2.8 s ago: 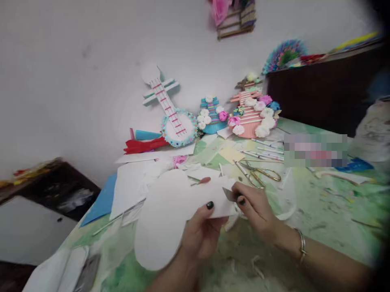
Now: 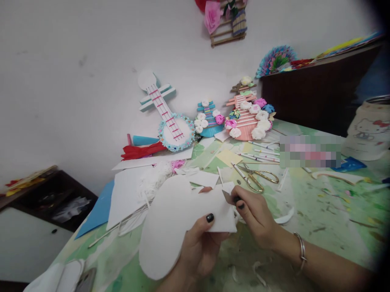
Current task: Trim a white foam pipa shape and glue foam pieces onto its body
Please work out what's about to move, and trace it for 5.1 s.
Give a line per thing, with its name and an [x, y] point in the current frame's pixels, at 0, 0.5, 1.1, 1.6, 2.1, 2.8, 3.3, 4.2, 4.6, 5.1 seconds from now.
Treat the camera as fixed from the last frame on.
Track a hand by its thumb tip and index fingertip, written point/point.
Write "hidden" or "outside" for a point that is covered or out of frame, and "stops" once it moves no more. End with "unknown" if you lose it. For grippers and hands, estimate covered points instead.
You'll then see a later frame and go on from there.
white foam pipa shape: [176, 221] [171, 219] [170, 215] [159, 205] [179, 173] [180, 170] [184, 169] stops
green and black utility knife: [236, 200] [237, 191] [250, 195] [248, 197] [242, 200] [228, 221] [228, 220] [227, 223] [226, 222] [228, 219]
left hand: [213, 214]/[205, 186] [205, 218]/[197, 185] [217, 208]/[207, 186] [218, 203]/[214, 185] [199, 187]/[201, 183] [186, 187]/[193, 190] [188, 187]/[197, 193] [188, 189]/[195, 197] [189, 189]/[196, 196] [188, 188]/[196, 194]
right hand: [235, 202]/[237, 210] [234, 189]/[238, 200] [233, 190]/[236, 195] [226, 194]/[229, 188] [222, 201]/[227, 197] [218, 225]/[225, 224] [216, 227]/[227, 224] [214, 229]/[224, 225] [213, 228]/[225, 225] [216, 225]/[226, 223]

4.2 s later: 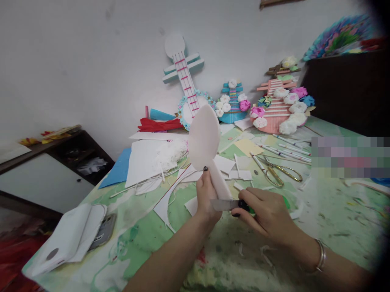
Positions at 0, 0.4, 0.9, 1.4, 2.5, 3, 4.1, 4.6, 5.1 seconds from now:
white foam pipa shape: [206, 149] [208, 151] [208, 148] [211, 146] [216, 148] [226, 148] [231, 152] [236, 155] [236, 153]
green and black utility knife: [247, 206] [246, 205] [247, 203] [248, 204] [250, 197] [251, 202] [255, 191] [254, 191] [261, 189]
left hand: [208, 167]/[213, 176] [209, 168]/[215, 176] [209, 166]/[215, 173] [211, 167]/[216, 173] [215, 170]/[220, 174] [221, 172]/[225, 181] [226, 177]/[229, 183] [231, 183]/[234, 188] [231, 182]/[233, 186]
right hand: [233, 208]/[242, 207] [233, 208]/[242, 208] [236, 206]/[243, 206] [236, 206]/[245, 208] [243, 198]/[248, 201] [245, 202]/[247, 205] [251, 192]/[252, 196] [251, 192]/[249, 195] [254, 185]/[254, 190]

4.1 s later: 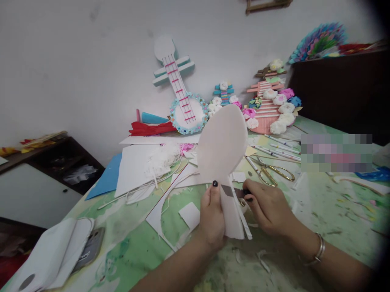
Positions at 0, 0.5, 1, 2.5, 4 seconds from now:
white foam pipa shape: [224, 156] [228, 158] [228, 156] [208, 144] [208, 144]
green and black utility knife: [249, 195] [248, 195] [254, 192] [241, 206] [241, 211]
left hand: [219, 182]/[223, 188] [224, 187]/[229, 192] [224, 186]/[227, 191] [207, 169]/[208, 165] [204, 171]/[211, 183]
right hand: [245, 196]/[246, 200] [245, 196]/[244, 199] [248, 189]/[248, 193] [233, 207]/[233, 204] [227, 215]/[238, 213]

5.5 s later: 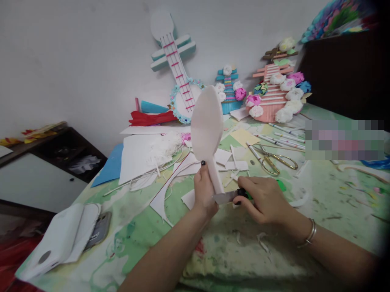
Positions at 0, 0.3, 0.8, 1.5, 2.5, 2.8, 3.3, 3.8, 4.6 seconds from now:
white foam pipa shape: [207, 134] [212, 135] [211, 135] [213, 135] [222, 139] [225, 140] [231, 144] [231, 146] [216, 141]
green and black utility knife: [246, 194] [242, 198] [243, 197] [246, 189] [246, 186] [247, 185] [249, 184] [251, 182] [260, 174]
right hand: [233, 197]/[242, 195] [231, 202]/[240, 199] [232, 200]/[241, 198] [236, 191]/[243, 191] [239, 187]/[243, 188] [240, 186]/[245, 187] [240, 184]/[246, 186] [242, 183]/[249, 184] [247, 176]/[253, 174]

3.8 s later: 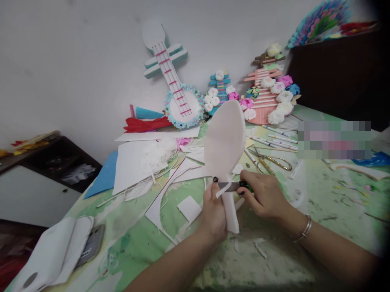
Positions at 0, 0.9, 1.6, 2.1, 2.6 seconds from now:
white foam pipa shape: [224, 151] [209, 147] [214, 142] [192, 138] [192, 135]
green and black utility knife: [246, 187] [254, 178] [257, 178] [248, 180] [241, 190]
left hand: [224, 182]/[228, 185] [208, 172]/[215, 180] [215, 171]/[217, 170] [199, 162]/[200, 156] [197, 160]/[220, 158]
right hand: [237, 188]/[244, 189] [241, 181]/[247, 179] [245, 176]/[245, 180] [239, 181]/[234, 178] [237, 190]/[227, 181]

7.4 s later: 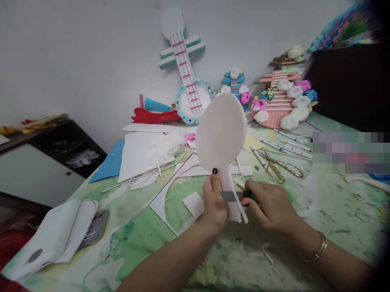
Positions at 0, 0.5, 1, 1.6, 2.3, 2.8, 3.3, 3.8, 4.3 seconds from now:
white foam pipa shape: [222, 144] [224, 145] hidden hidden [236, 153] [238, 156] [240, 153] [243, 150] [256, 150]
green and black utility knife: [250, 195] [252, 190] [252, 190] [254, 191] [258, 184] [257, 185] [259, 185] [265, 183] [265, 180]
right hand: [242, 197]/[248, 198] [244, 192]/[250, 192] [245, 191]/[251, 193] [247, 192]/[251, 193] [249, 185]/[255, 187] [250, 186]/[255, 188] [251, 185]/[257, 187] [259, 184]/[250, 185] [263, 179]/[257, 187]

